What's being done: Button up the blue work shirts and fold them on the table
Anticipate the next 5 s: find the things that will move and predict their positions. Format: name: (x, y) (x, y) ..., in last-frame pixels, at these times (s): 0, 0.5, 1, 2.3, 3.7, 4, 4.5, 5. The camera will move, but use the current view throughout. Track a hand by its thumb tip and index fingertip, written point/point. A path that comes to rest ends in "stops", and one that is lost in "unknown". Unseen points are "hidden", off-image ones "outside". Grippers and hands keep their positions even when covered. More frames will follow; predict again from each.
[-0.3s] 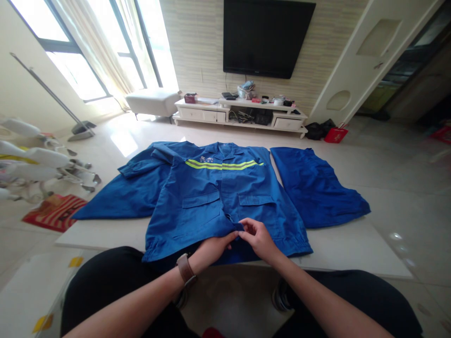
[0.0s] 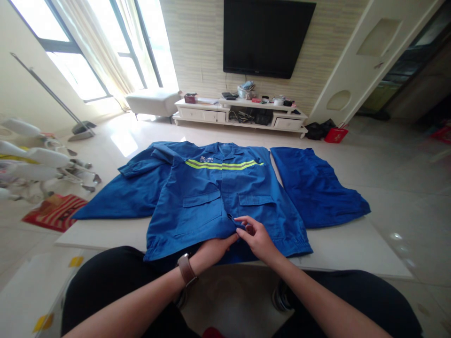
blue work shirt with reflective yellow stripes: (225, 194) (225, 195) (225, 195) (223, 196) (225, 208) stops
left hand: (236, 239)/(236, 241) (231, 243)/(238, 241) (232, 242)/(238, 238) (218, 255)/(232, 246) (233, 280)/(226, 288) (234, 245)/(225, 245) (231, 240)/(226, 236) (228, 235)/(232, 233)
right hand: (237, 230)/(233, 222) (238, 229)/(234, 222) (239, 228)/(234, 222) (258, 225)/(251, 222) (241, 248)/(242, 253) (240, 236)/(245, 236) (242, 235)/(237, 236) (235, 237)/(234, 234)

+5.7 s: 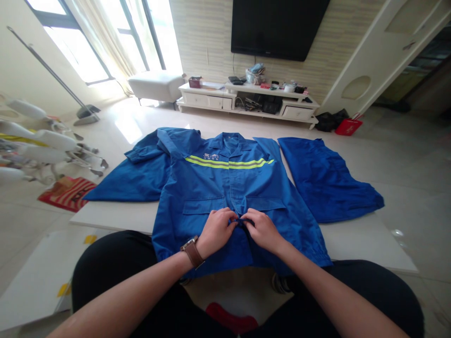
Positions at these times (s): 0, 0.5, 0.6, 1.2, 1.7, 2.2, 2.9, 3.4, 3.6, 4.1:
left hand: (236, 222)/(239, 222) (234, 224)/(238, 226) (234, 224)/(239, 226) (239, 227)/(237, 229) (237, 226)/(237, 229) (238, 225)/(237, 230) (235, 229)/(237, 231) (235, 230)/(237, 232) (236, 231)/(239, 230) (237, 233)/(240, 229)
right hand: (245, 221)/(238, 223) (243, 223)/(237, 225) (243, 224)/(238, 225) (244, 223)/(241, 223) (243, 224)/(241, 224) (243, 226)/(241, 226) (240, 227)/(242, 228) (240, 227)/(241, 228) (240, 227)/(241, 228) (256, 205)/(261, 216)

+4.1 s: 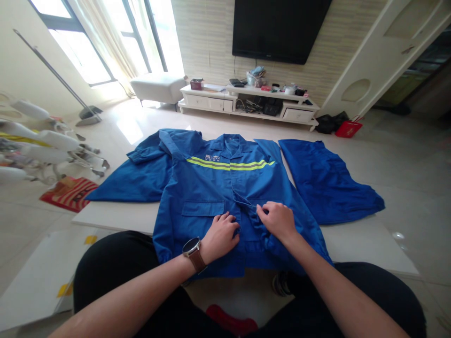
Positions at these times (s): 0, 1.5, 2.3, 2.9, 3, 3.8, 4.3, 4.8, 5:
blue work shirt with reflective yellow stripes: (234, 196) (226, 193) (221, 196) (226, 201) (226, 201) (225, 212) stops
left hand: (238, 235)/(241, 231) (234, 198)/(235, 194) (225, 197)/(230, 199) (228, 219)/(232, 218) (229, 214)/(231, 214) (223, 195)/(228, 193) (219, 197)/(227, 192) (226, 197)/(229, 190) (227, 197)/(231, 191)
right hand: (257, 207)/(262, 217) (240, 194)/(239, 200) (235, 196)/(233, 197) (246, 201)/(244, 202) (246, 210)/(244, 213) (234, 209)/(237, 210) (239, 195)/(244, 191) (227, 202)/(228, 194) (231, 197)/(230, 196)

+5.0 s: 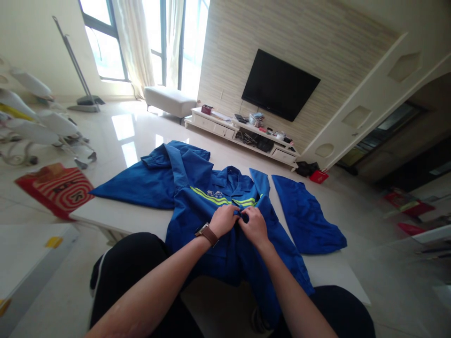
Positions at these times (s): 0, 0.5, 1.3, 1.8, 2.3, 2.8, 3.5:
left hand: (237, 216)/(240, 211) (239, 217)/(244, 213) (238, 217)/(241, 213) (239, 218)/(246, 217) (237, 223)/(237, 222) (236, 211)/(237, 211) (238, 208)/(242, 205)
right hand: (241, 217)/(240, 216) (247, 216)/(246, 217) (246, 219)/(244, 220) (249, 211)/(246, 211) (259, 215)/(260, 218) (254, 232)/(257, 239) (253, 210)/(250, 212)

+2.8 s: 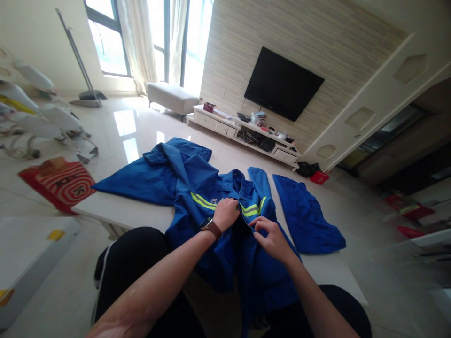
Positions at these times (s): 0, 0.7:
right hand: (255, 230)/(257, 237) (253, 209)/(251, 210)

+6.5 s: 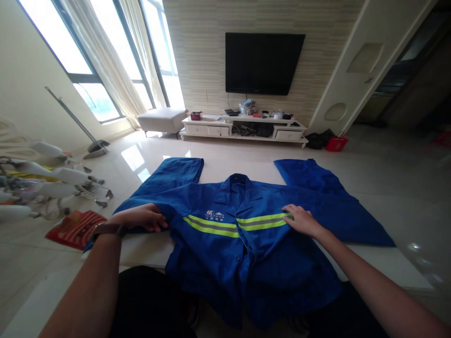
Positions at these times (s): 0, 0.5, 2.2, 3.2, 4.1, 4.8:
blue work shirt with reflective yellow stripes: (243, 245) (240, 240) (245, 216) (246, 209) (245, 214) (247, 215)
left hand: (161, 202)/(164, 198) (179, 193)/(174, 190) (229, 190)/(231, 192) (227, 155)/(220, 149) (243, 288)/(239, 291) (258, 299)/(254, 295)
right hand: (284, 216)/(282, 211) (288, 187)/(287, 184) (278, 250)/(274, 245) (285, 252)/(281, 249) (273, 310)/(251, 272) (277, 283)/(272, 255)

